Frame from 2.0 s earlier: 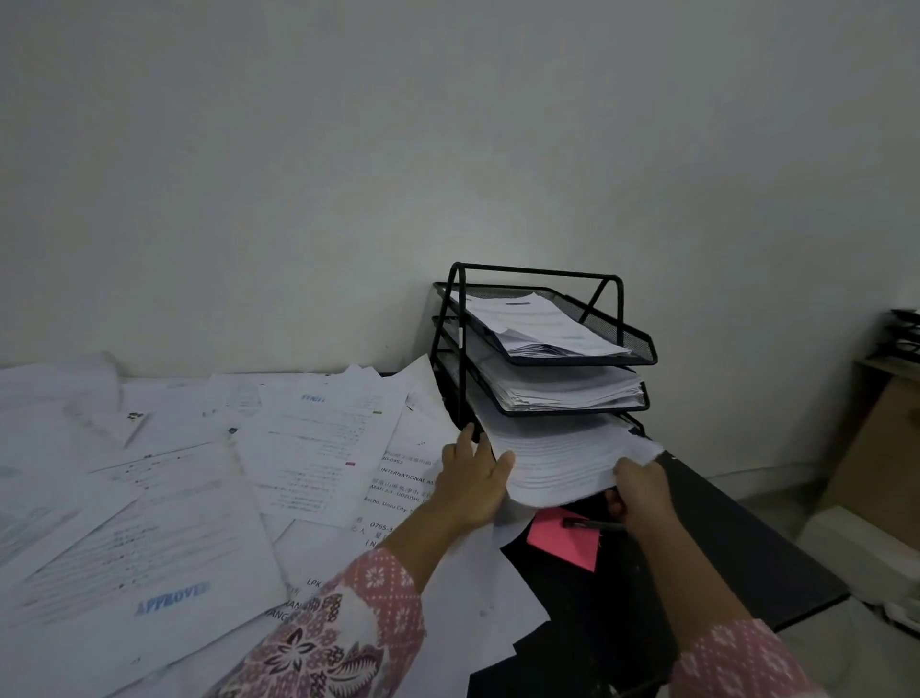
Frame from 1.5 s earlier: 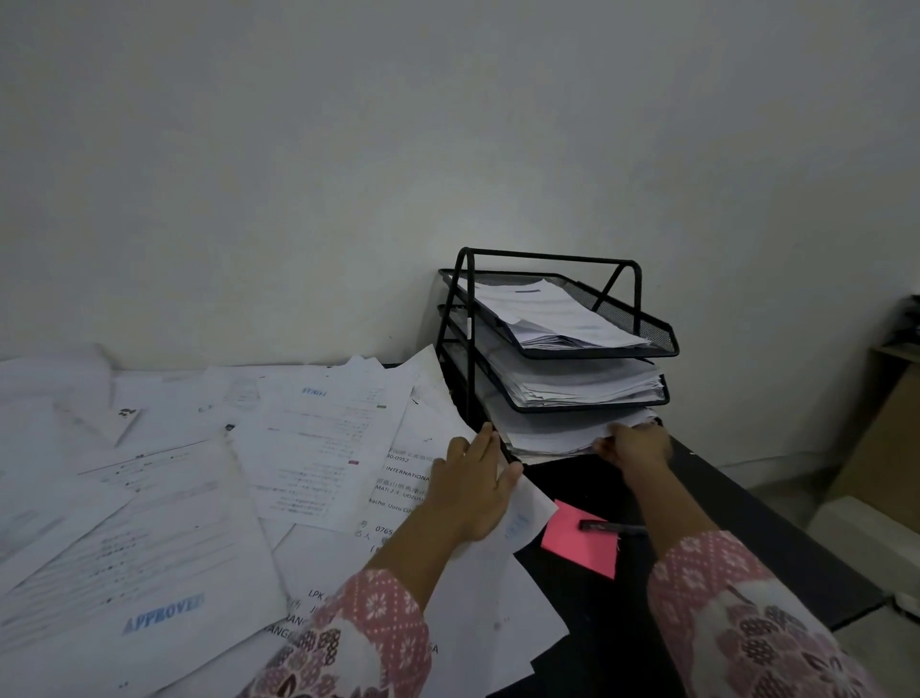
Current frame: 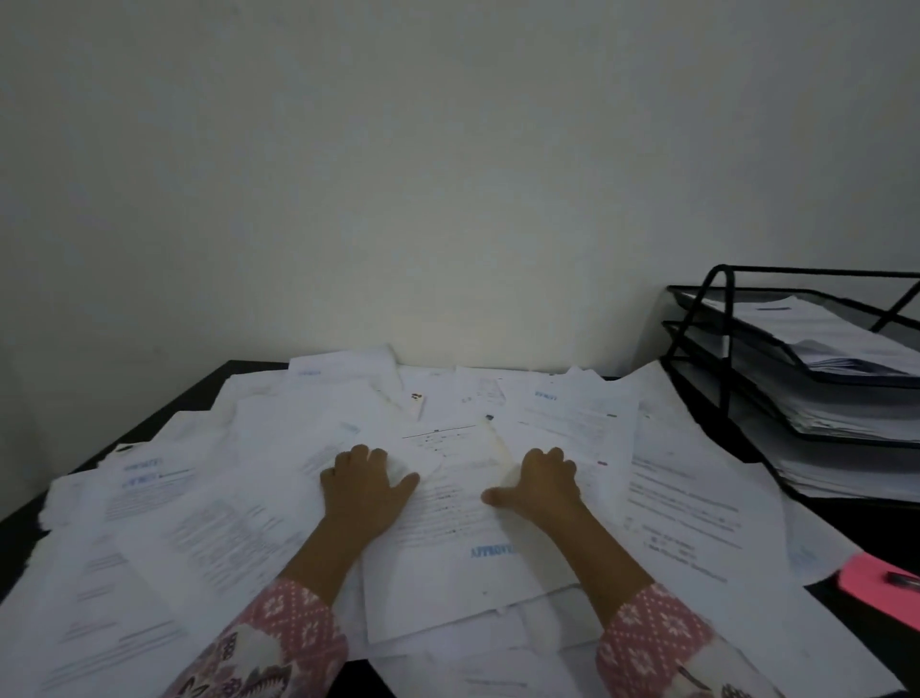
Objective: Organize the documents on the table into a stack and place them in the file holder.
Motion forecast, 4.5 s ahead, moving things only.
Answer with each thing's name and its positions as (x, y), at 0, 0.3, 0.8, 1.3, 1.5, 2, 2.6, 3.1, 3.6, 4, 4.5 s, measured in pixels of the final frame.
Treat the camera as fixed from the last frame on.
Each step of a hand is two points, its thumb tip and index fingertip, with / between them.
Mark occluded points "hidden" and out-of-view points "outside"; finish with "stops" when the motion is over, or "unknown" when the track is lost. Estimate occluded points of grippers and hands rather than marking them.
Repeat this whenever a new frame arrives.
stack of blue-stamped documents: (453, 525) (442, 526) (433, 504) (405, 497) (395, 491) (421, 490) (437, 493) (433, 468) (419, 438) (424, 343) (452, 383)
left hand: (413, 467)/(383, 456) (335, 453)/(335, 428) (327, 465)/(268, 451) (263, 467)/(252, 467) (273, 449)/(265, 456) (304, 445)/(275, 445) (342, 464)/(338, 442) (356, 438)/(338, 435) (356, 429)/(343, 406) (368, 360)/(352, 339) (381, 352)/(370, 340)
right hand: (481, 488)/(525, 465) (484, 491)/(519, 468) (525, 456)/(527, 462) (521, 455)/(517, 462) (525, 455)/(517, 458) (482, 476)/(510, 450) (486, 458)/(499, 445) (489, 459)/(500, 432) (481, 429)/(489, 403) (502, 358)/(517, 339) (520, 365)/(531, 346)

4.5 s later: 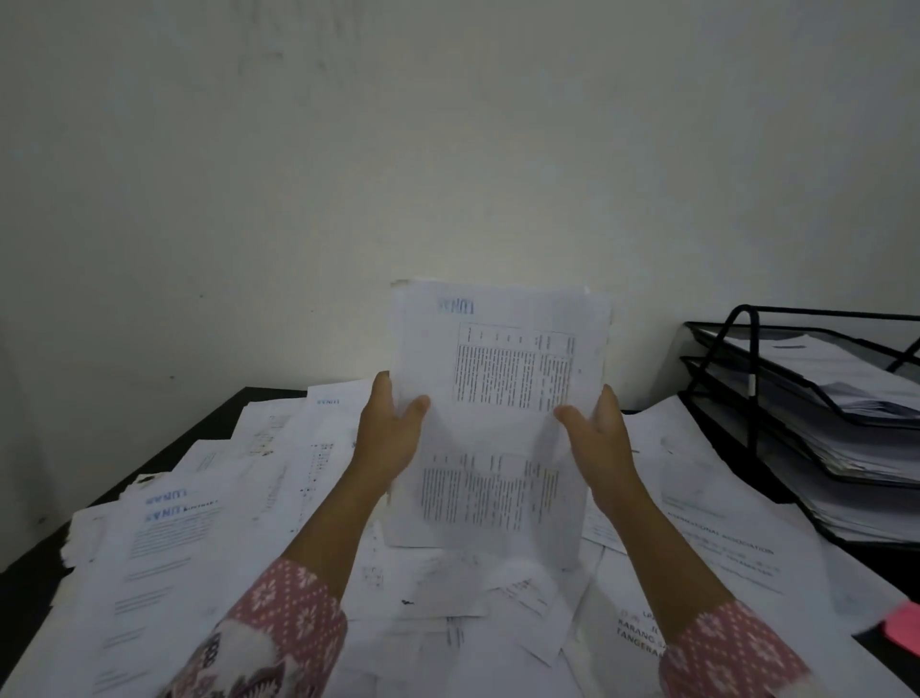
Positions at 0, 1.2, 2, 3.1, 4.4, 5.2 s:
stack of blue-stamped documents: (496, 420) (540, 479) (476, 509) (482, 496) (563, 422) (556, 426)
left hand: (421, 387)/(408, 375) (412, 495)/(370, 454) (423, 497)/(389, 452) (399, 488)/(376, 451) (487, 390)/(472, 376) (498, 405)/(478, 389)
right hand: (560, 402)/(570, 383) (609, 490)/(608, 478) (579, 480)/(597, 495) (630, 516)/(619, 496) (642, 406)/(644, 386) (643, 431)/(638, 408)

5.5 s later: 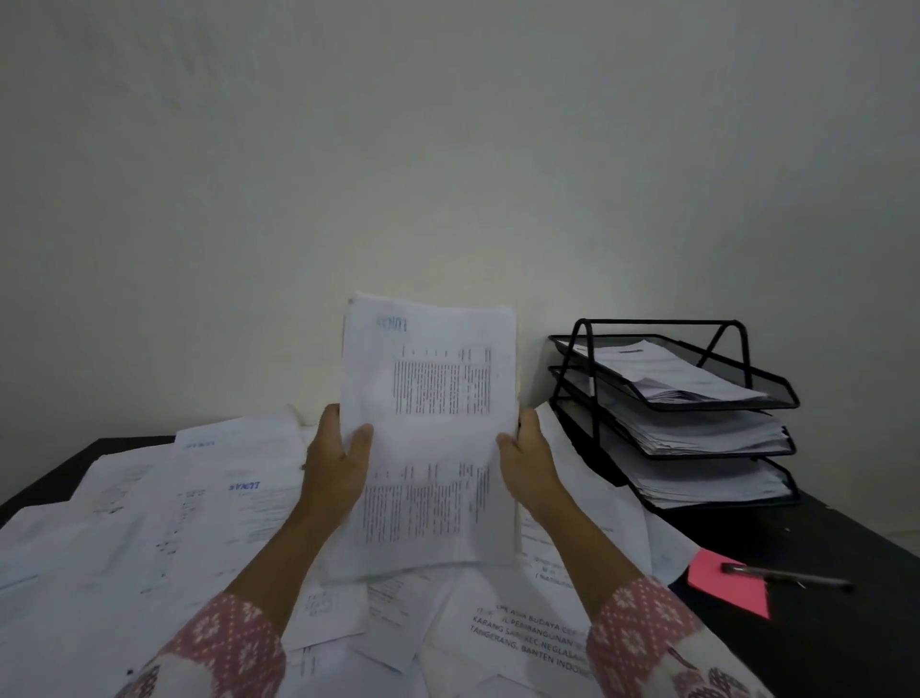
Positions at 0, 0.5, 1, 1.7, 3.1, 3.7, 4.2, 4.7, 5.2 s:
stack of blue-stamped documents: (428, 439) (532, 503) (649, 518) (711, 459) (689, 432) stops
stack of papers with large-print address sheet: (539, 597) (539, 597) (539, 597) (539, 597) (539, 597) (539, 597) (567, 594) (527, 559) (439, 517)
left hand: (365, 418)/(361, 402) (482, 446)/(470, 431) (587, 511)/(571, 486) (660, 480)/(640, 455) (651, 459)/(631, 424) (524, 520)/(506, 491) (520, 562)/(487, 521) (455, 517)/(453, 525) (257, 529)/(225, 523)
right hand: (508, 434)/(505, 422) (600, 443)/(598, 441) (717, 484)/(710, 486) (831, 459)/(782, 462) (741, 413)/(740, 417) (606, 498)/(631, 515) (618, 560)/(646, 527) (582, 504)/(586, 508) (497, 512)/(498, 502)

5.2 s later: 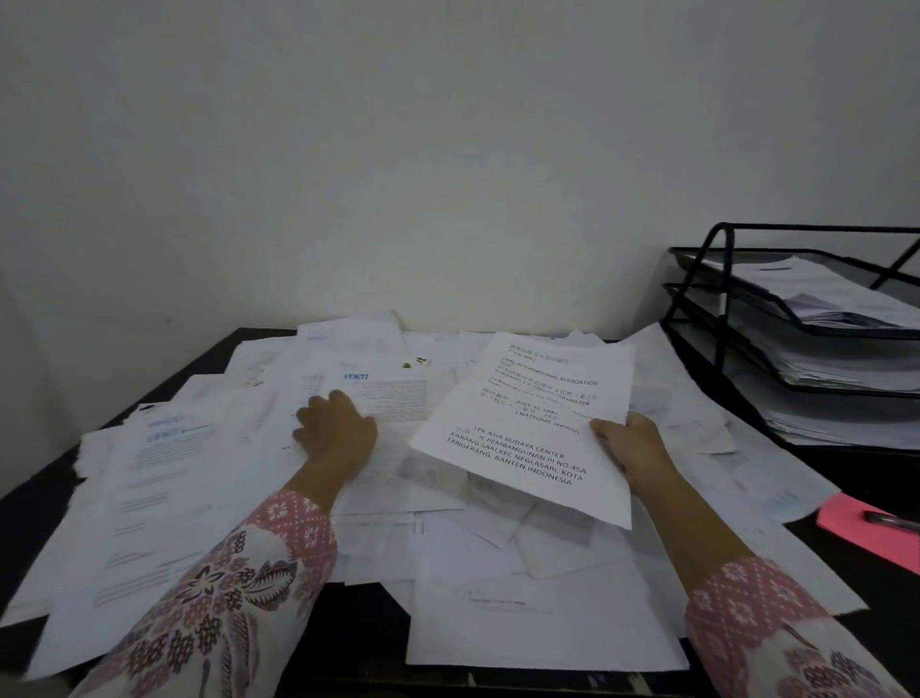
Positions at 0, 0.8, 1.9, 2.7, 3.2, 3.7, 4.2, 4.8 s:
stack of papers with large-print address sheet: (535, 420) (475, 439) (441, 387) (477, 401) (483, 398) (484, 404) (506, 428) (573, 388)
left hand: (367, 411)/(341, 403) (351, 409)/(355, 396) (394, 390)/(368, 378) (428, 392)/(409, 373) (432, 393)/(411, 375) (420, 398)/(397, 382) (448, 406)/(433, 388) (509, 360)/(471, 346)
right hand: (595, 424)/(595, 414) (533, 407)/(539, 401) (556, 440)/(578, 426) (596, 405)/(654, 390) (625, 394)/(639, 381) (600, 421)/(601, 420) (559, 406)/(558, 425) (626, 378)/(628, 346)

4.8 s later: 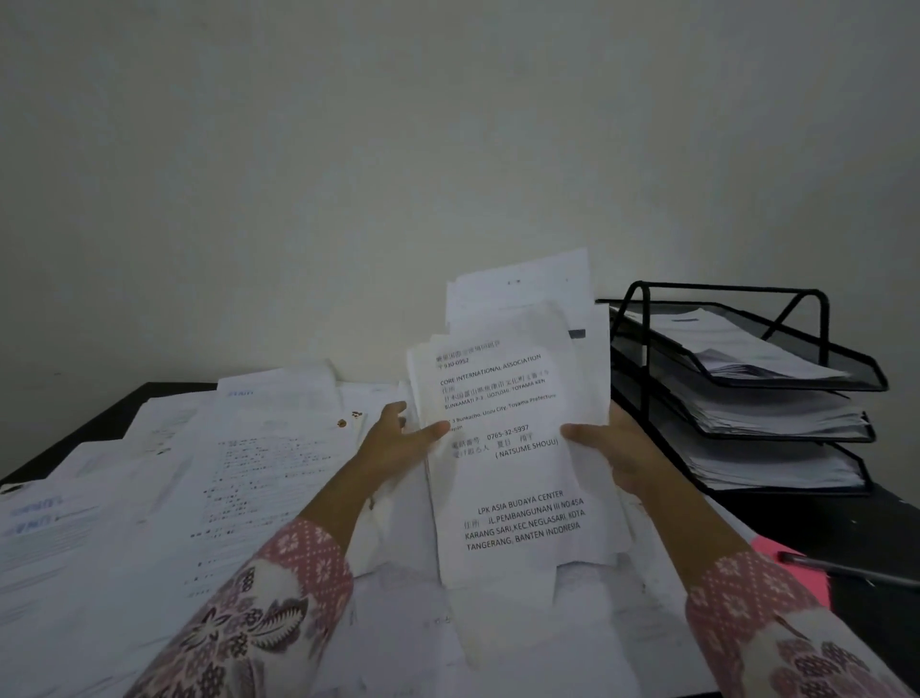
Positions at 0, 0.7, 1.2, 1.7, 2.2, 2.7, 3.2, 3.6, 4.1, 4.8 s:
stack of papers with large-print address sheet: (510, 446) (532, 402) (529, 390) (527, 393) (527, 393) (523, 398) (531, 395) (565, 413) (621, 548) (756, 544)
left hand: (446, 419)/(408, 402) (453, 348)/(444, 351) (463, 330)/(452, 330) (450, 341)/(452, 343) (451, 355)/(459, 353) (447, 382)/(447, 369) (480, 395)/(460, 381) (499, 388)/(499, 380) (565, 492)/(560, 481) (676, 538)/(681, 522)
right hand: (561, 433)/(562, 401) (598, 358)/(604, 332) (601, 370)/(610, 353) (613, 351)/(609, 347) (608, 352)/(603, 342) (594, 375)/(608, 356) (600, 393)/(606, 373) (656, 373)/(655, 361) (703, 501)/(698, 498) (833, 505)/(845, 512)

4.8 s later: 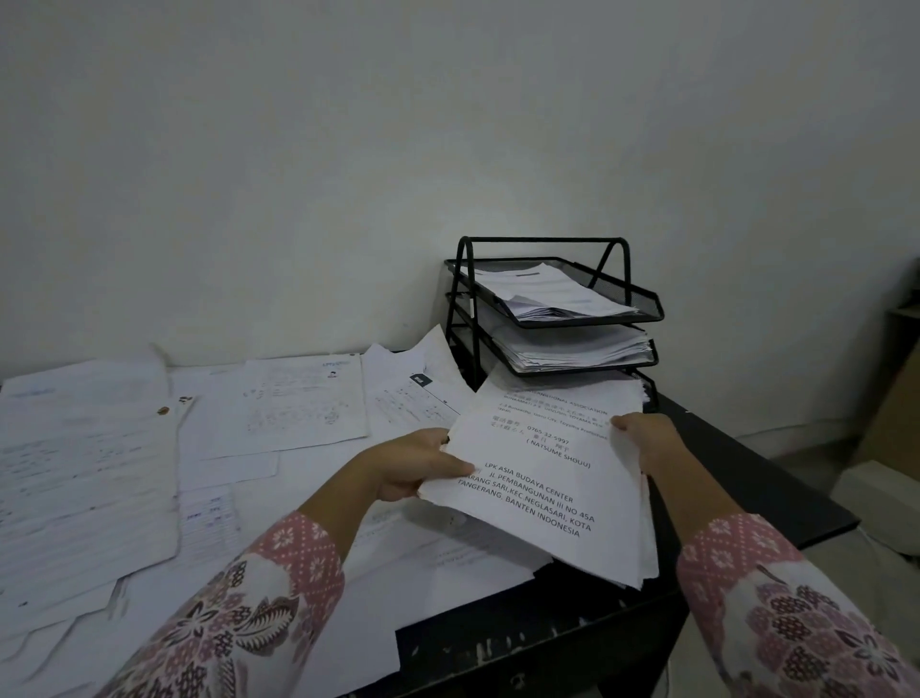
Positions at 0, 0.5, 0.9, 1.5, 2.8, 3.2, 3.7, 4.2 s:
stack of papers with large-print address sheet: (549, 463) (576, 422) (574, 405) (578, 400) (537, 389) (537, 389) (537, 389) hidden
papers with stained handwritten worksheet: (72, 496) (72, 496) (72, 496) (72, 496) (72, 496) (72, 496) (106, 514) (113, 522)
left hand: (475, 470)/(483, 455) (520, 434)/(500, 419) (543, 415)/(509, 408) (530, 412)/(505, 386) (285, 457)/(291, 436) (49, 485)/(60, 460) outside outside
right hand: (614, 421)/(628, 426) (638, 428)/(640, 439) (637, 420)/(639, 419) (629, 405)/(633, 398) (385, 418)/(384, 406) (231, 456)/(233, 451) (94, 510)/(155, 475) (160, 472)/(174, 459)

